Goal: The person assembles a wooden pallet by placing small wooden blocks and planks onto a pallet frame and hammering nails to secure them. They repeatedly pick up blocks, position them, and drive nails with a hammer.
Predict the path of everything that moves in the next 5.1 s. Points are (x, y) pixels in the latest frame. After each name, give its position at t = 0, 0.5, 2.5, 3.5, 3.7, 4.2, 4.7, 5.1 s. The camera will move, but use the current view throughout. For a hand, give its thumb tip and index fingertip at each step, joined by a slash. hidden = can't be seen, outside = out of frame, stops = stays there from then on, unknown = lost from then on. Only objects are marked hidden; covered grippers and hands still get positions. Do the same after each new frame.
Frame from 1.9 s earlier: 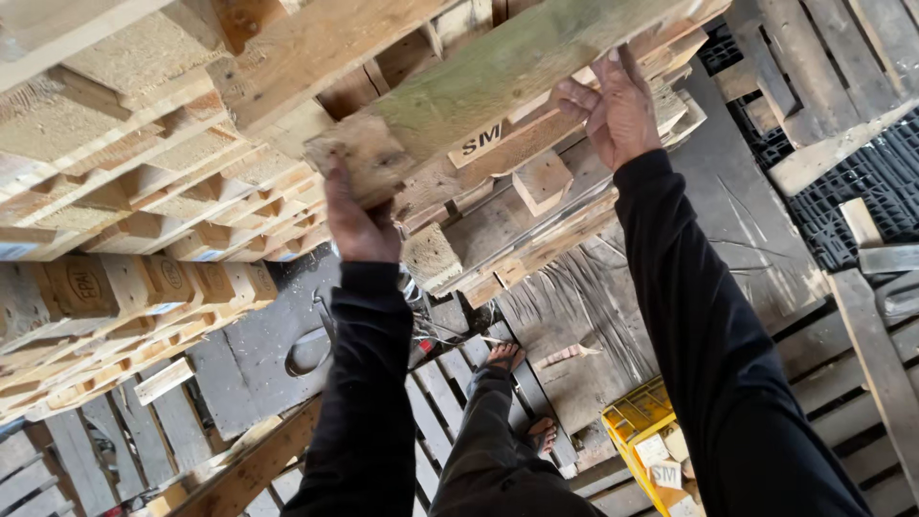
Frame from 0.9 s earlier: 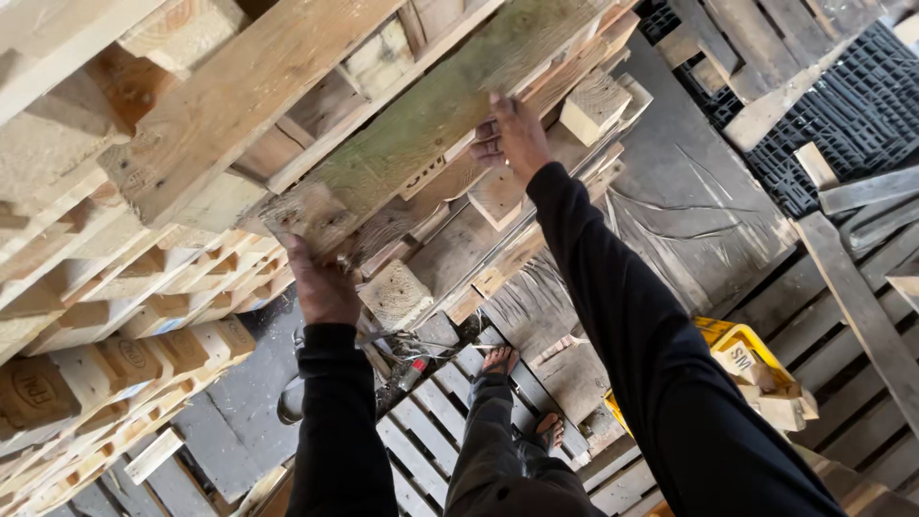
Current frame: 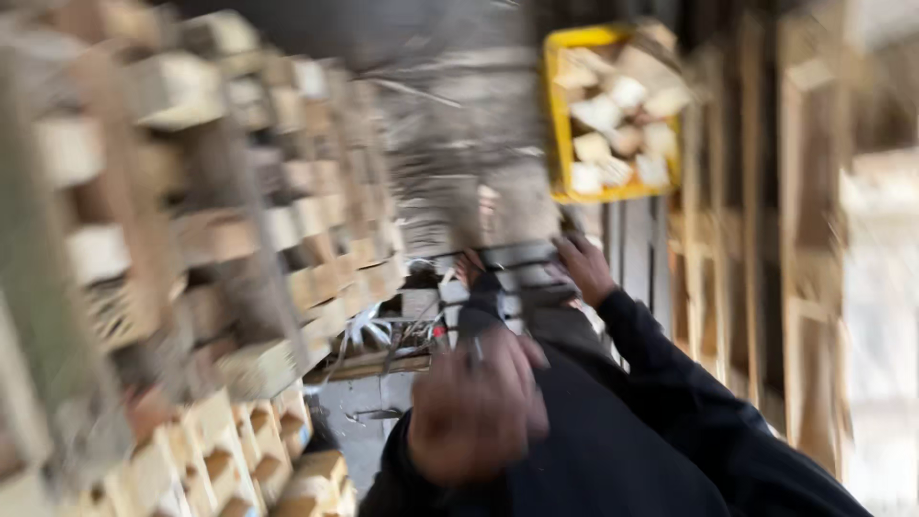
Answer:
pale wooden block stamped SM: hidden hidden outside (843, 327) (865, 331) (883, 331) (857, 325) (838, 310)
tan wooden block stamped SM: hidden hidden outside (840, 414) (844, 412) (842, 408) (845, 411) (838, 417)
left hand: (523, 407)/(510, 416) outside outside (833, 322)/(858, 277) (834, 351)/(878, 282) (885, 324)/(890, 253) (813, 347)/(857, 287) (781, 298)/(847, 304)
right hand: (559, 239)/(551, 241) (656, 365)/(643, 365) outside (795, 397)/(877, 420) (790, 411)/(885, 413) (796, 410)/(884, 409) (805, 417)/(887, 413) (803, 424)/(880, 418)

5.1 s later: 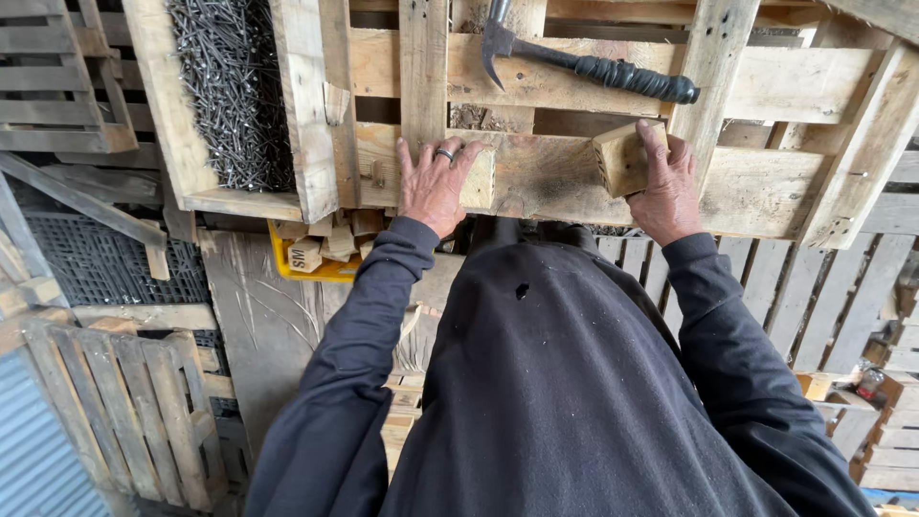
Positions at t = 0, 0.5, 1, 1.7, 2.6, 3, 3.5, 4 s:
tan wooden block stamped SM: (630, 158) (626, 167) (760, 178) (794, 194) (817, 184) stops
wooden block with rough stained end: outside outside outside outside outside outside outside (581, 144)
left hand: (459, 211)/(475, 143) (504, 231)/(484, 129) (566, 237)/(551, 180) (689, 347)/(705, 306) outside outside outside (573, 165)/(567, 167)
right hand: (631, 193)/(640, 123) (612, 208)/(658, 129) (715, 201)/(808, 168) (792, 218)/(830, 160) (627, 153)/(668, 95) (625, 175)/(662, 128) (618, 169)/(653, 116) (635, 174)/(647, 134)

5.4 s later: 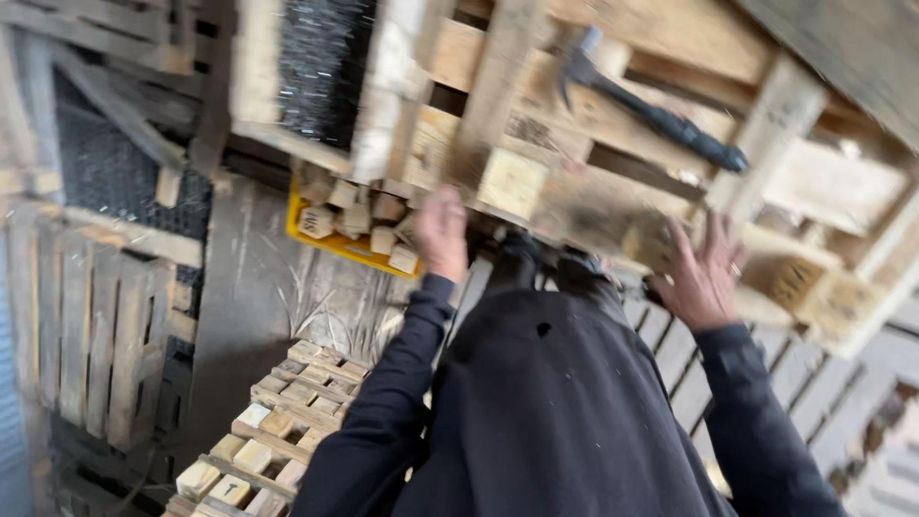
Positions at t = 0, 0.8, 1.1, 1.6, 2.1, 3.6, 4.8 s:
wooden block with rough stained end: (653, 240) (681, 256) (681, 256) (681, 256) hidden hidden hidden
weathered gray plank: (847, 57) (847, 57) (831, 68) (771, 137) (669, 250) (669, 270) (673, 266)
left hand: (454, 203)/(452, 192) (626, 194)/(622, 173) (604, 199)/(604, 176) (632, 193)/(620, 165) (548, 246)/(537, 193) (728, 325)/(796, 272) (723, 330)/(791, 277)
right hand: (649, 280)/(671, 217) (801, 150)/(866, 106) (788, 141)/(884, 54) (747, 234)/(828, 152) (636, 292)/(661, 224) (700, 317)/(762, 267) (701, 318)/(757, 266)

